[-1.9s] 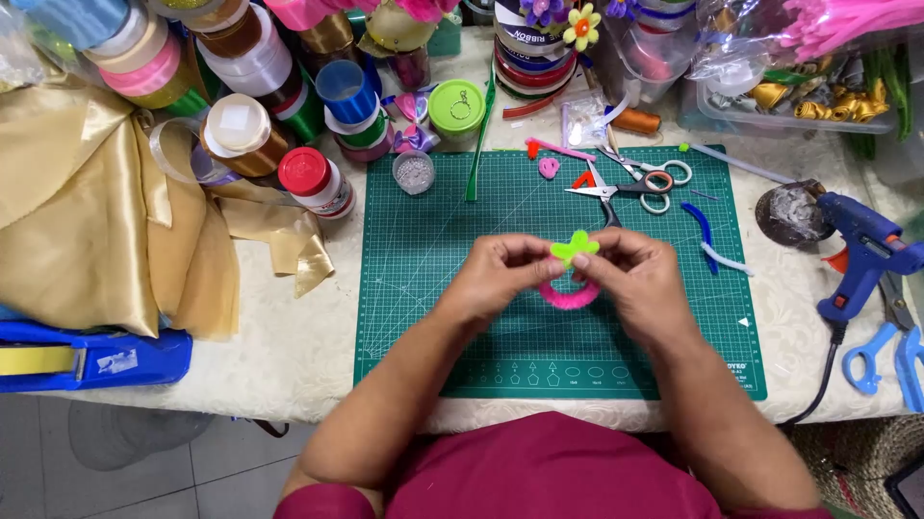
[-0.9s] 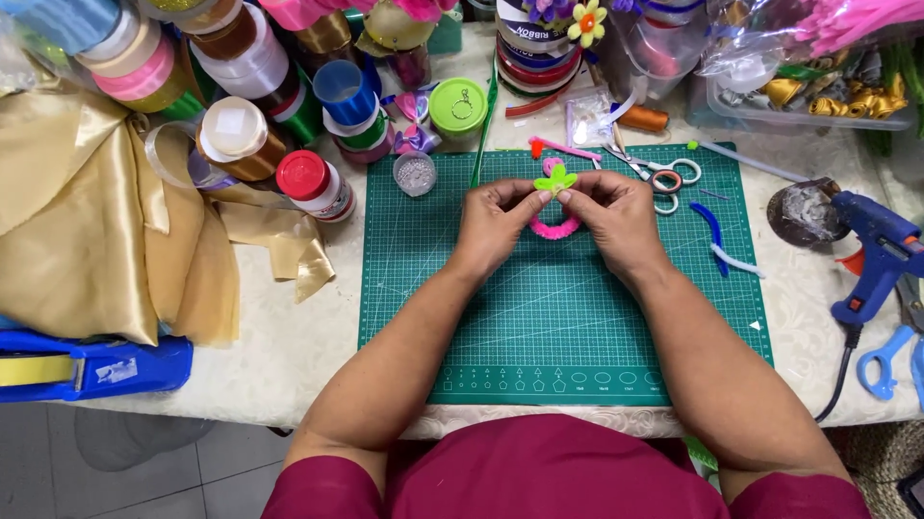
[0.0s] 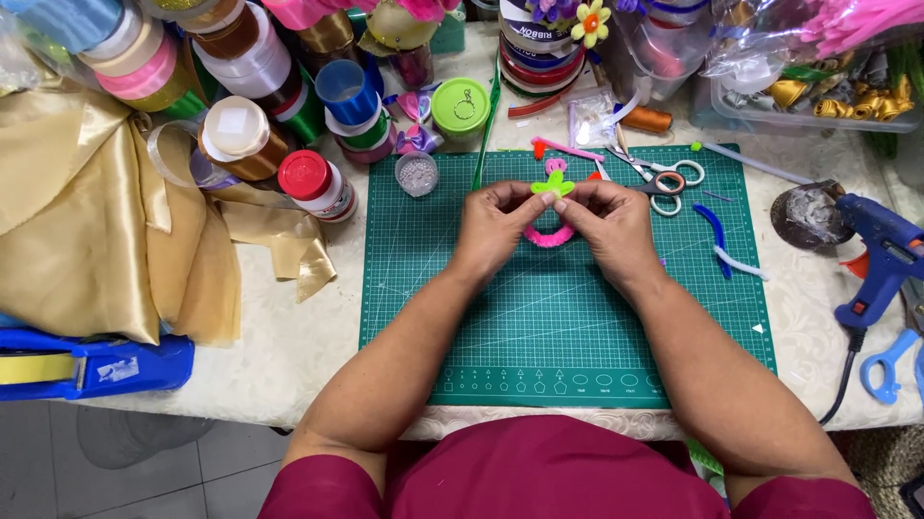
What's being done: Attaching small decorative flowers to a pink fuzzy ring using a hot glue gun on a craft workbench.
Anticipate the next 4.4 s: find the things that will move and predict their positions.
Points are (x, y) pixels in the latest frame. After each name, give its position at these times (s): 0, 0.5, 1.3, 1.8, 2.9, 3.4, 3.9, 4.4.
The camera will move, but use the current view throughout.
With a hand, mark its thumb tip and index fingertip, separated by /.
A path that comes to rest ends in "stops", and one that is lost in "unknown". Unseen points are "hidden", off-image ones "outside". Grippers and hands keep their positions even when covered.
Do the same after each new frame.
pink fuzzy ring with green flower: (550, 215) (550, 215) (553, 220) (555, 218) (552, 210) (532, 227) (539, 231) (548, 208)
left hand: (555, 197)/(551, 191) (545, 203)/(539, 178) (549, 213)/(539, 167) (553, 209)/(537, 160) (541, 205)/(525, 157) (507, 204)/(500, 171) (520, 222)/(515, 168) (552, 214)/(536, 169)
right hand: (553, 200)/(559, 195) (554, 204)/(559, 194) (552, 200)/(557, 193) (556, 197)/(561, 193) (560, 200)/(564, 191) (570, 208)/(567, 199) (553, 228)/(556, 203) (562, 212)/(575, 177)

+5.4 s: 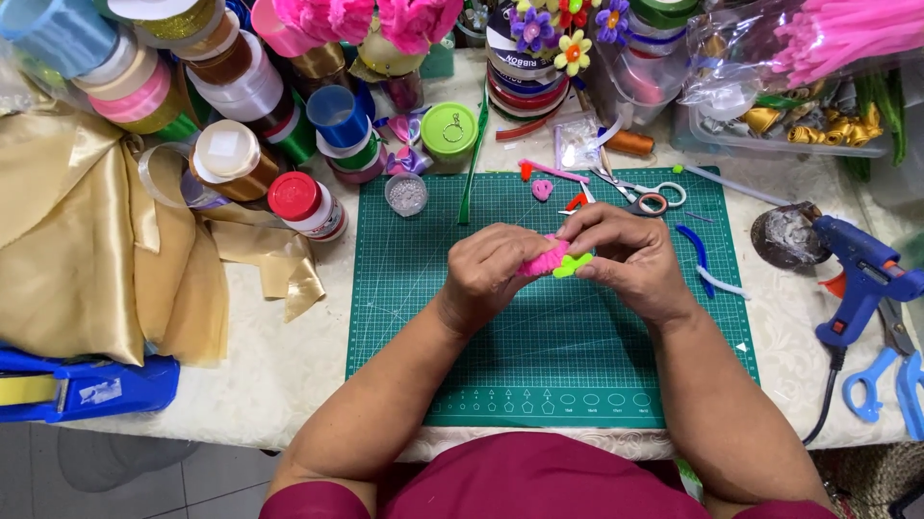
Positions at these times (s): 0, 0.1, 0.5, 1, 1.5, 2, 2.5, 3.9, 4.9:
pink fuzzy ring with green flower: (552, 259) (551, 260) (549, 253) (550, 252) (553, 253) (556, 260) (564, 275) (575, 292) (573, 295)
blue hot glue gun: (862, 267) (862, 267) (862, 267) (862, 267) (862, 267) (862, 267) (862, 267) (866, 274) (728, 343)
left hand: (563, 263)/(555, 251) (563, 262)/(555, 250) (560, 256)/(555, 244) (557, 256)/(554, 242) (557, 251)/(561, 231) (551, 274)/(558, 267) (562, 286)/(566, 279) (555, 309)/(566, 299) (574, 309)/(573, 311)
right hand: (573, 272)/(569, 254) (572, 271)/(570, 254) (566, 271)/(567, 252) (563, 270)/(569, 254) (562, 262)/(570, 254) (568, 269)/(572, 267) (574, 281)/(580, 291) (830, 317)/(890, 308) (720, 364)/(707, 353)

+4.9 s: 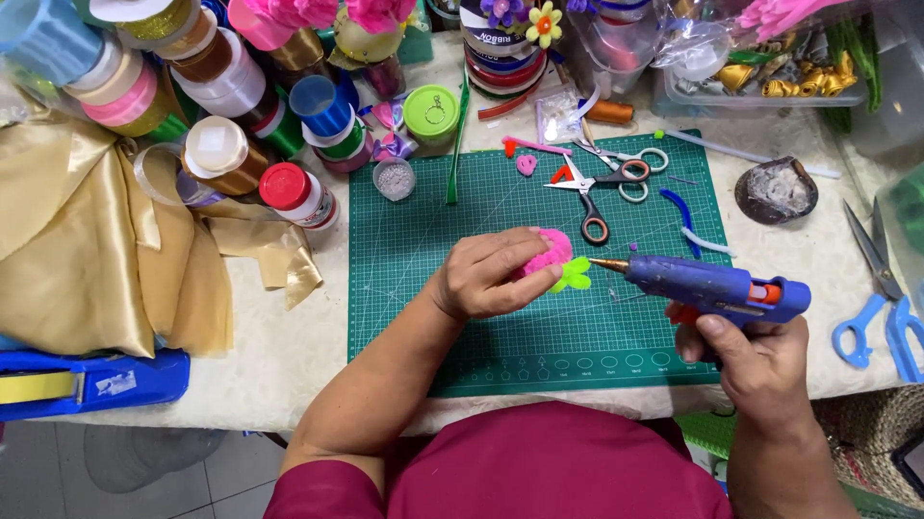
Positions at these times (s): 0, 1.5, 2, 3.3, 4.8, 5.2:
blue hot glue gun: (707, 293) (701, 298) (703, 298) (838, 199) (832, 208) (832, 208)
left hand: (557, 272)/(555, 273) (559, 282)/(562, 300) (562, 287)/(562, 301) (551, 261)/(550, 280) (552, 246)/(552, 233) (549, 251)/(548, 237)
right hand: (705, 317)/(693, 309) (695, 325)/(695, 339) (698, 324)/(691, 333) (813, 212)/(829, 211) (573, 262)/(569, 261) (574, 259)/(569, 260)

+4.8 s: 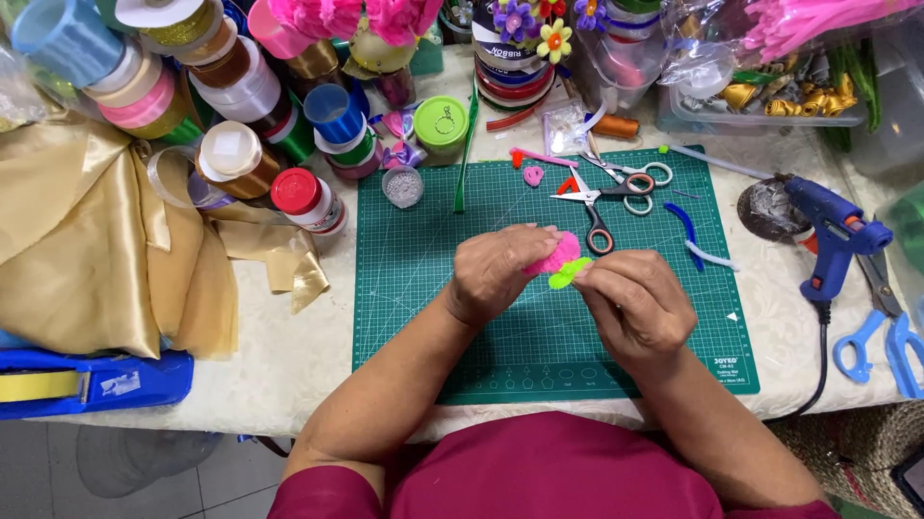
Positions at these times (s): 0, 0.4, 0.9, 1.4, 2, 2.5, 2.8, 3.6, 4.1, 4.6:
pink fuzzy ring with green flower: (559, 257) (555, 258) (550, 251) (524, 219) (531, 222) (532, 225) (531, 218) (533, 212) (550, 202) (538, 213)
left hand: (559, 256)/(560, 243) (556, 261)/(556, 247) (550, 253)/(548, 241) (526, 210)/(519, 201) (536, 210)/(531, 208) (540, 218)/(534, 212) (534, 206)/(530, 203) (518, 198)/(531, 197) (488, 179)/(491, 180) (470, 174)/(491, 201)
right hand: (580, 272)/(576, 271) (581, 269)/(576, 270) (572, 253)/(581, 249) (541, 197)/(541, 193) (546, 194)/(548, 180) (539, 204)/(549, 193) (549, 187)/(552, 177) (539, 201)/(545, 189) (559, 191)/(565, 179) (546, 202)/(553, 189)

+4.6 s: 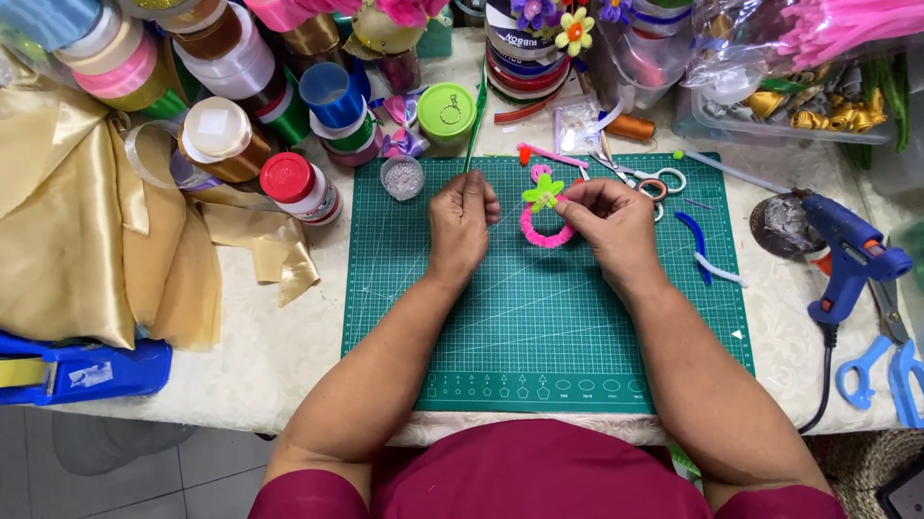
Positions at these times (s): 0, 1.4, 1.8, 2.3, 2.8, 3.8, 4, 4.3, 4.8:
pink fuzzy ring with green flower: (546, 216) (548, 220) (552, 208) (553, 198) (560, 205) (555, 203) (555, 203) (553, 201) (540, 205)
left hand: (476, 170)/(496, 200) (530, 199)/(529, 201) (532, 196)/(533, 198) (537, 205)/(533, 186) (547, 213)/(545, 197) (540, 207)/(543, 195) (540, 207)/(543, 195) (538, 203)/(536, 188) (531, 202)/(521, 187)

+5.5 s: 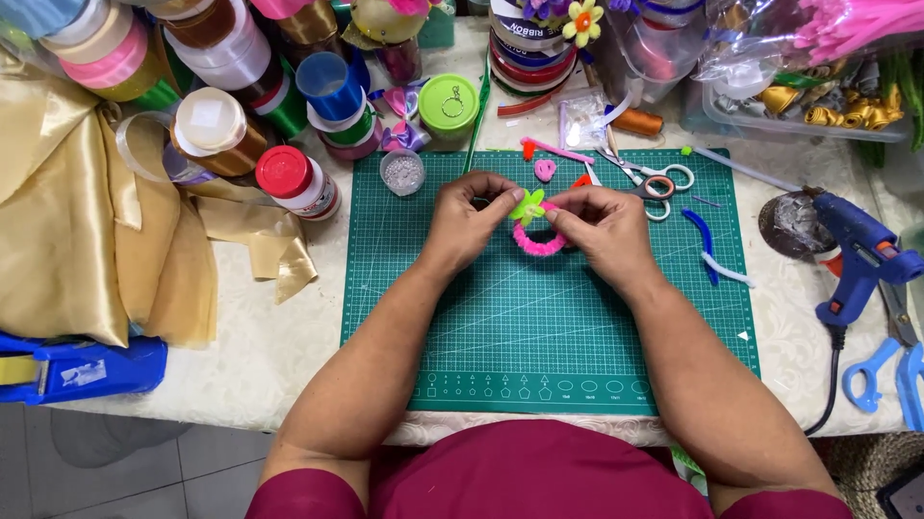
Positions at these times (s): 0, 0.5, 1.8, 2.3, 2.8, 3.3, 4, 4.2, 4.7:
pink fuzzy ring with green flower: (537, 226) (538, 224) (552, 211) (552, 209) (544, 206) (541, 213) stops
left hand: (522, 191)/(521, 188) (519, 189)/(519, 187) (547, 211)/(553, 197) (546, 209)/(552, 197) (540, 202)/(536, 187) (554, 236)/(467, 154) (551, 237)/(472, 141) (551, 238)/(472, 140) (562, 275)/(521, 146)
right hand: (546, 216)/(546, 199) (548, 209)/(549, 197) (558, 215)/(562, 194) (556, 213)/(561, 194) (556, 207)/(559, 195) (569, 196)/(566, 185) (552, 229)/(539, 223) (550, 229)/(540, 224) (550, 224)/(549, 225)

